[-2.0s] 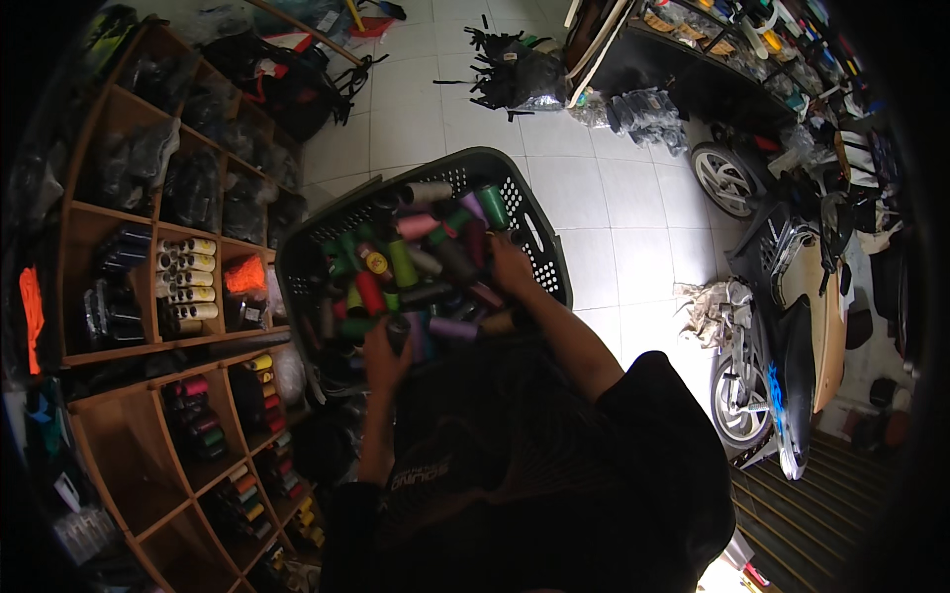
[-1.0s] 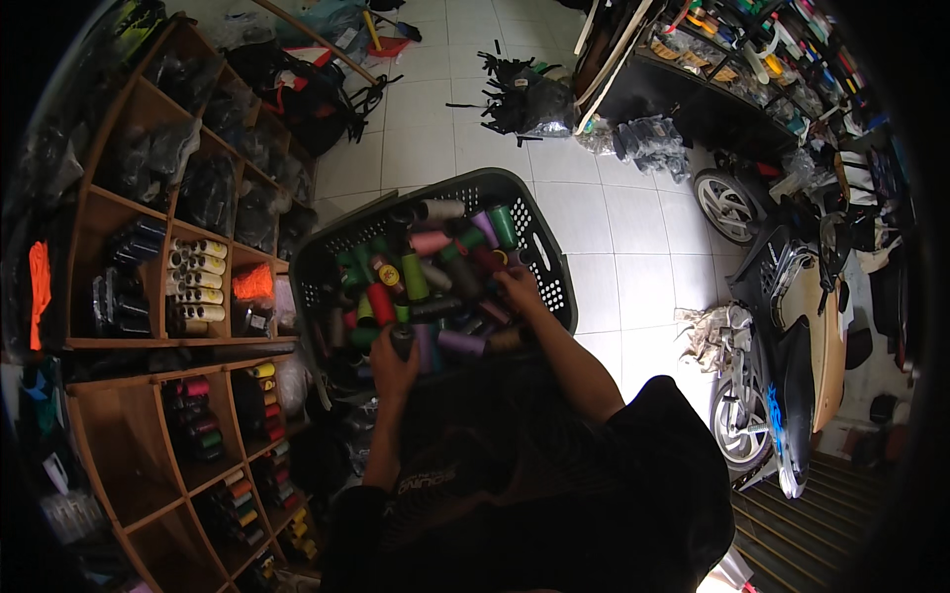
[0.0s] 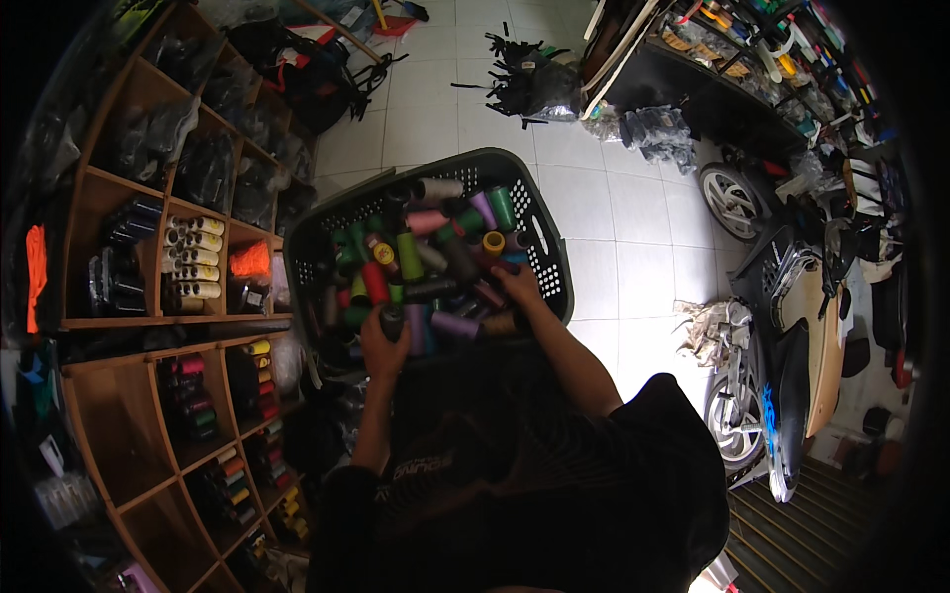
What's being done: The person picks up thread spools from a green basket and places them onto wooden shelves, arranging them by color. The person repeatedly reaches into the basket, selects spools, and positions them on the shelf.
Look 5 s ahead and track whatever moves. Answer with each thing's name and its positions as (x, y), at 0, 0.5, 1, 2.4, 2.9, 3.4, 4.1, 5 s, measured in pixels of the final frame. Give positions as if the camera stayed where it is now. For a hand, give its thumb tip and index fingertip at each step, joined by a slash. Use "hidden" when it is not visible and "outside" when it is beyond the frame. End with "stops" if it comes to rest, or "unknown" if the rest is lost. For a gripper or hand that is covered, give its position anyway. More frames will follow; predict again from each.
maroon thread spool: (488, 264) (493, 263) (447, 297) (402, 337) (387, 326) (391, 322) (411, 331) (413, 329)
green thread spool with label: (502, 209) (502, 209) (502, 209) (502, 209) (502, 209) (502, 209) (502, 209) (516, 235)
light purple thread spool: (514, 242) (514, 242) (514, 242) (511, 251) (526, 255) (568, 258) (506, 280) (510, 287)
dark gray thread spool: (390, 322) (357, 277) (349, 280) stops
left hand: (404, 325)/(380, 304) (377, 294)/(357, 266) (463, 315)/(446, 279) (414, 340)/(398, 330) (403, 322)/(389, 320) (410, 316)/(400, 317) (419, 335)/(405, 326) (424, 333)/(409, 322)
right hand: (491, 270)/(509, 269) (492, 268)/(511, 258) (453, 308)/(457, 288) (509, 260)/(519, 246) (528, 248)/(548, 241) (584, 228)/(570, 235) (497, 279)/(511, 263) (521, 237)/(521, 226)

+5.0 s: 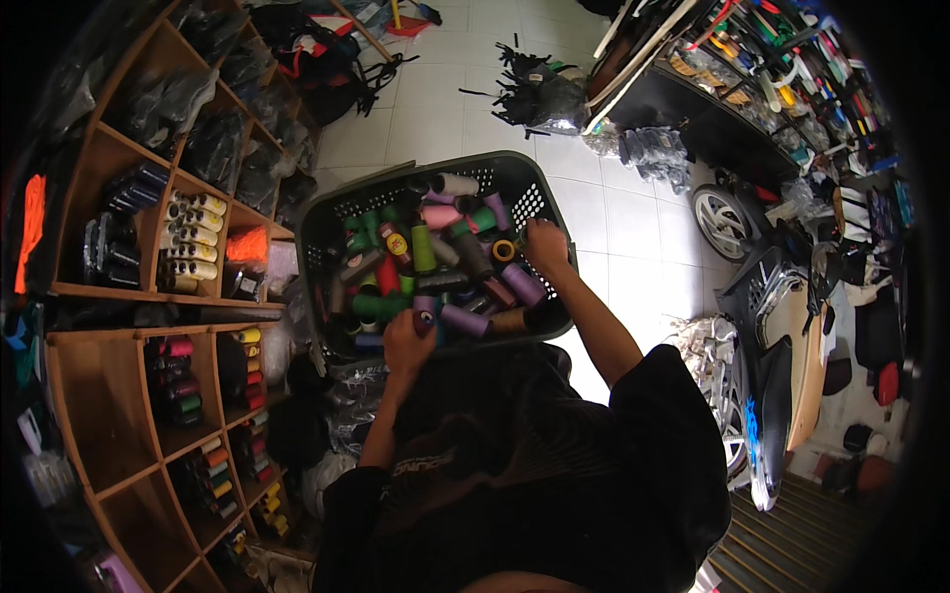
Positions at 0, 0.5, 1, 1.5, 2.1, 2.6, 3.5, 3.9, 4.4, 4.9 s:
maroon thread spool: (423, 322) (427, 328) (411, 321) (437, 382) (413, 452) (350, 514) (326, 492) (358, 491) (355, 436) (353, 427)
green thread spool with label: (525, 237) (526, 270) (509, 271) (481, 374) (440, 420) (369, 492) (318, 480) (313, 448) (335, 409) (330, 404)
left hand: (432, 326)/(418, 315) (437, 329)/(425, 318) (426, 320)/(413, 311) (436, 364)/(422, 365) (434, 432)/(409, 437) (352, 504)/(340, 503) (315, 478)/(313, 484) (340, 481)/(345, 484) (345, 429)/(347, 432) (347, 428)/(344, 426)
right hand: (529, 240)/(530, 229) (543, 273)/(554, 275) (512, 286)/(534, 266) (498, 374)/(487, 367) (458, 431)/(428, 392) (406, 486)/(367, 460) (326, 486)/(319, 465) (316, 451)/(316, 430) (340, 412)/(339, 396) (336, 396)/(330, 389)

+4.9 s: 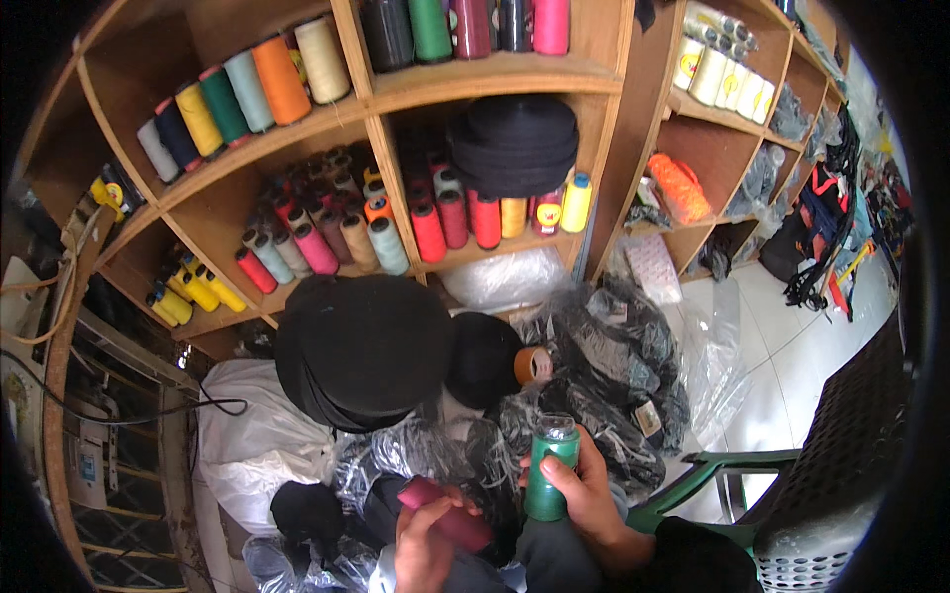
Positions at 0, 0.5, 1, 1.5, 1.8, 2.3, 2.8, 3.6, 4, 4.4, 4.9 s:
maroon thread spool: (445, 514) (476, 481) (494, 403) (512, 391) (553, 427) (545, 406) (519, 372) (523, 326) (579, 1) (544, 21) (544, 26)
green thread spool with label: (551, 468) (543, 427) (640, 259) outside (524, 14) (513, 19) stops
left hand: (440, 503)/(437, 486) (475, 446)/(490, 450) (495, 386)/(469, 378) (531, 393)/(500, 365) (565, 440)/(551, 395) (563, 419)/(546, 378) (534, 373)/(507, 349) (551, 385)/(493, 333) (555, 395)/(540, 350) (548, 389)/(537, 349) (502, 440)/(486, 412)
right hand: (542, 459)/(543, 434) (537, 417)/(539, 395) (630, 255)/(626, 240) (514, 10)/outside (509, 34)/(547, 12) (505, 44)/(545, 30) (512, 40)/(543, 46) (523, 337)/(515, 305) outside/(584, 0) (534, 43)/(558, 34) (531, 72)/(567, 61)

